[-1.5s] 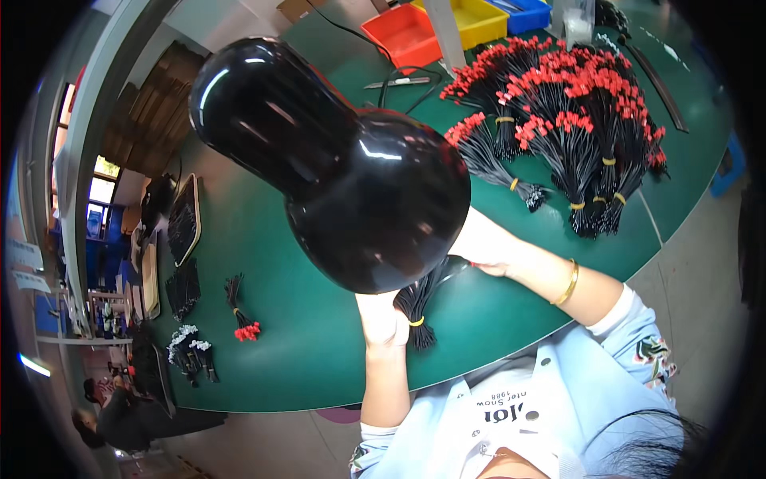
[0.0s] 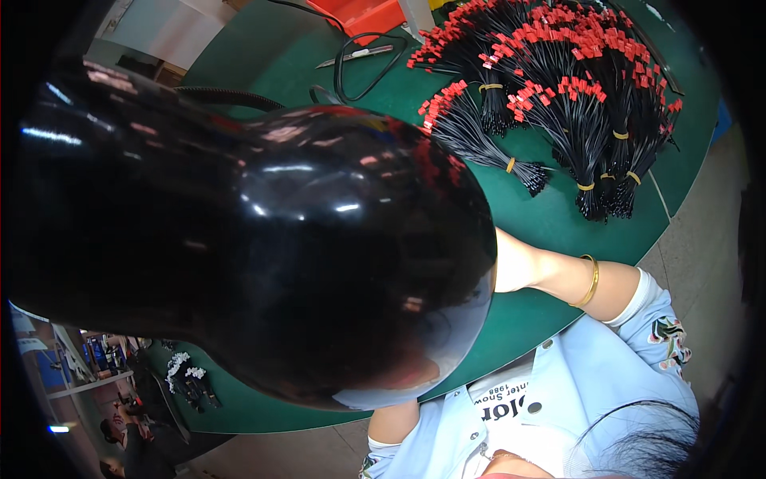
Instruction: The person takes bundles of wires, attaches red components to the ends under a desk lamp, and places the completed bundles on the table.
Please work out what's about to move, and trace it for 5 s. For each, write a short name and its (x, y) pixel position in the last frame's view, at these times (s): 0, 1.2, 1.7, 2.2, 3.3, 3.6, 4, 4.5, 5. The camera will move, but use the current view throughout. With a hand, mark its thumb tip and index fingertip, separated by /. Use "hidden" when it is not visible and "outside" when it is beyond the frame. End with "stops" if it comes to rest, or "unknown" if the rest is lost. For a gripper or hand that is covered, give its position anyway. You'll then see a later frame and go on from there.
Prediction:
left hand: (421, 305)/(391, 276) (418, 305)/(397, 290) (416, 306)/(389, 284) (417, 306)/(392, 283) (421, 304)/(397, 286) (422, 305)/(405, 289) (407, 297)/(397, 286) (408, 300)/(395, 289) (415, 305)/(404, 292)
right hand: (435, 297)/(407, 269) (434, 286)/(415, 265) (433, 287)/(415, 262) (436, 291)/(414, 266) (436, 284)/(424, 268) (431, 303)/(423, 274) (442, 284)/(420, 265) stops

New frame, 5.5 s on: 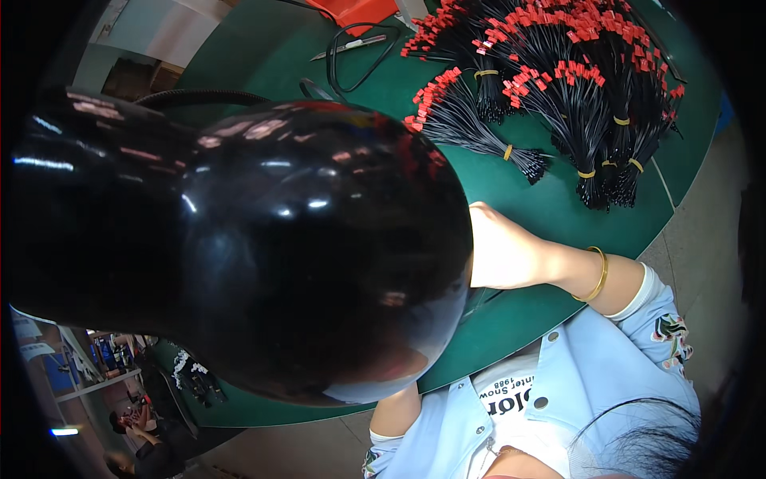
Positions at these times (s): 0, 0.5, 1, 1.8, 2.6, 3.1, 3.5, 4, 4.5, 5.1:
black wire bundle with red connectors: hidden hidden hidden hidden hidden hidden hidden (454, 360) (463, 324) (462, 311)
left hand: (426, 294)/(408, 272) (417, 295)/(402, 280) (426, 295)/(408, 271) (428, 297)/(415, 281) (420, 297)/(413, 289) (413, 304)/(403, 284) (384, 321)/(370, 268) (423, 296)/(454, 286) (423, 281)/(454, 271) (440, 275)/(460, 279)
right hand: (431, 290)/(412, 256) (438, 292)/(408, 260) (437, 282)/(425, 259) (430, 309)/(407, 269) (430, 285)/(412, 264) (434, 271)/(423, 252) (463, 197)/(438, 187) (417, 283)/(415, 294) (414, 243)/(413, 283) (414, 223)/(404, 264)

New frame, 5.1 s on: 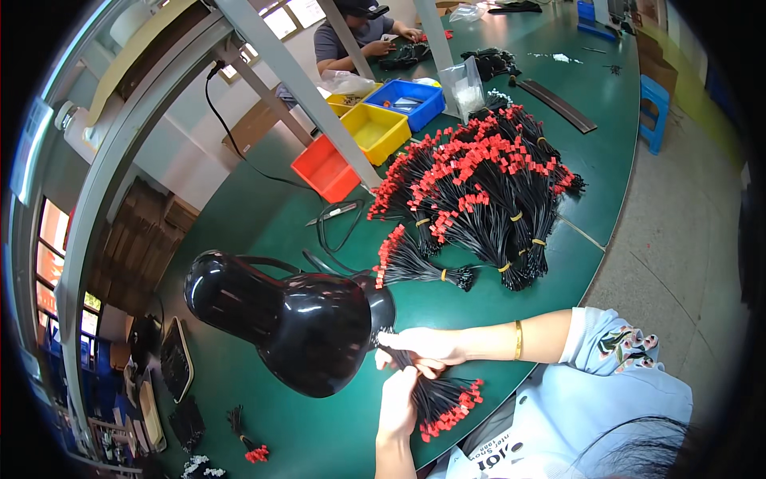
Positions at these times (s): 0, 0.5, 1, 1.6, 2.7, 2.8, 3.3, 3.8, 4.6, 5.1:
black wire bundle with red connectors: (433, 393) (420, 393) (413, 402) hidden (414, 408) (414, 413) (407, 423) (394, 432) (243, 427) (267, 468)
left hand: (410, 369)/(429, 372) (437, 386)/(447, 388) (393, 384)/(395, 373) (372, 398)/(350, 389) (381, 386)/(381, 370) (387, 388)/(388, 374) (388, 385)/(399, 375) (382, 389)/(400, 377) (264, 432)/(238, 433) (257, 432)/(250, 435)
right hand: (384, 336)/(383, 367) (384, 322)/(386, 358) (387, 356)/(380, 355) (385, 352)/(375, 341) (391, 365)/(386, 360) (391, 362)/(384, 357) (388, 361)/(380, 354) (393, 354)/(382, 344) (493, 418)/(451, 422) (510, 403)/(468, 421)

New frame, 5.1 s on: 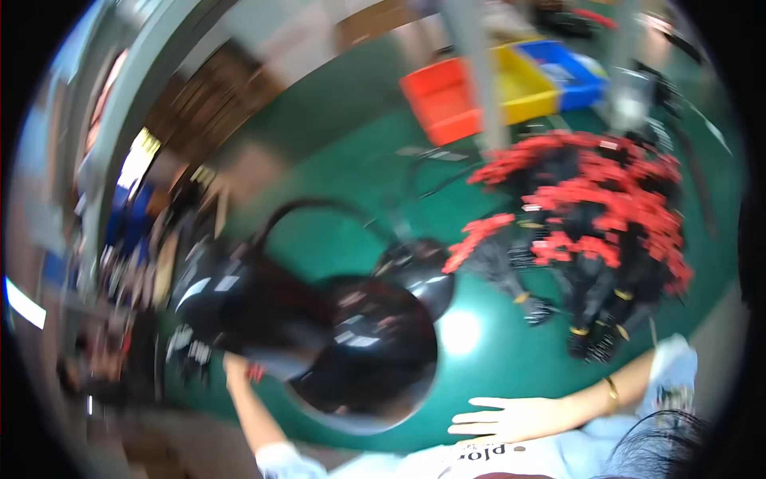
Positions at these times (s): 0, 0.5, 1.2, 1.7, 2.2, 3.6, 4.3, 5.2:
left hand: (262, 332)/(255, 330) (242, 285)/(225, 296) (266, 276)/(252, 277) (327, 238)/(313, 234) (356, 230)/(343, 223) (419, 207)/(411, 202) (401, 213)/(396, 211) (255, 292)/(249, 290)
right hand: (501, 445)/(460, 439) (510, 437)/(478, 430) (503, 449)/(465, 437) (495, 450)/(464, 446) (487, 446)/(455, 440) (503, 453)/(471, 445) (485, 447)/(455, 441) (490, 448)/(466, 444)

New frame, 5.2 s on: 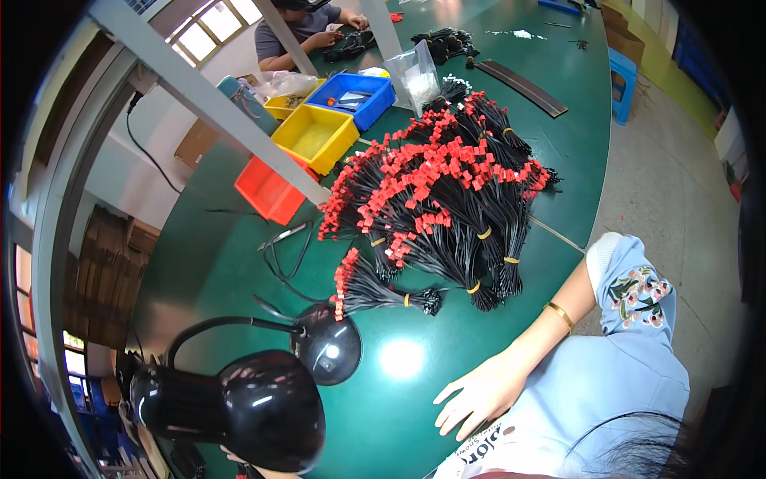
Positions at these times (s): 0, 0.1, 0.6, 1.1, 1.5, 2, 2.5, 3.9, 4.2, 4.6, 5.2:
black wire bundle with red connectors: (516, 234) (516, 234) (516, 234) (551, 191) (629, 224) (615, 286) (397, 423) (392, 449) (394, 444) (396, 438) (389, 429)
left hand: (225, 431)/(220, 432) (229, 428)/(219, 430) (227, 427)/(218, 432) (230, 427)/(221, 425) (351, 422)/(343, 411) (399, 410)/(394, 399) (376, 414)/(378, 383) (360, 420)/(356, 406) (366, 415)/(358, 405) (362, 411)/(362, 399) (357, 410)/(363, 404)
right hand: (486, 425)/(461, 437) (484, 425)/(460, 435) (513, 242)/(534, 245) (544, 223)/(546, 189) (564, 224)/(573, 183) (568, 291)/(558, 270) (412, 423)/(390, 407) (364, 393)/(347, 380) (363, 399)/(348, 388) (363, 395)/(346, 382) (361, 396)/(357, 382)

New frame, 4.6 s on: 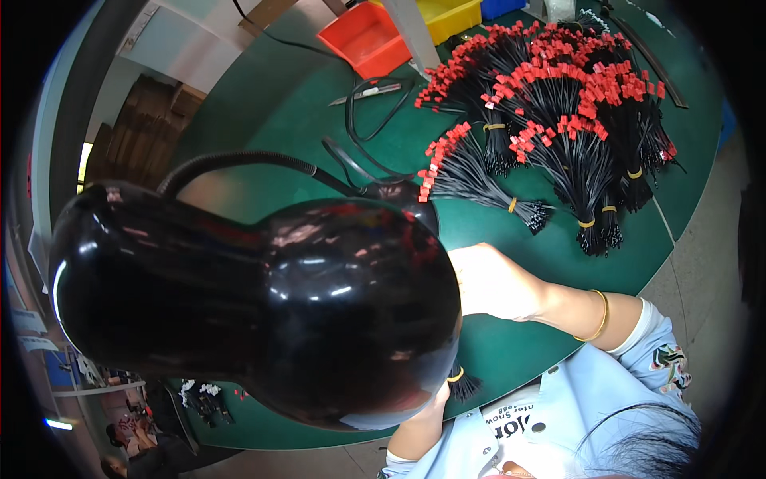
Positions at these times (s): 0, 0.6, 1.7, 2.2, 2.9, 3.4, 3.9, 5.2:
black wire bundle with red connectors: (460, 377) (448, 361) (455, 378) (454, 372) (457, 349) hidden hidden hidden
left hand: (416, 327)/(417, 311) (408, 323)/(415, 317) (418, 339)/(406, 317) (419, 330)/(400, 306) (421, 338)/(405, 313) (430, 342)/(416, 322) (433, 340)/(417, 321) (437, 337)/(408, 312)
right hand: (438, 309)/(417, 285) (430, 309)/(428, 288) (439, 323)/(416, 303) (435, 320)/(422, 305) (435, 304)/(417, 294) (438, 326)/(424, 304) (437, 324)/(430, 305) (435, 332)/(428, 300)

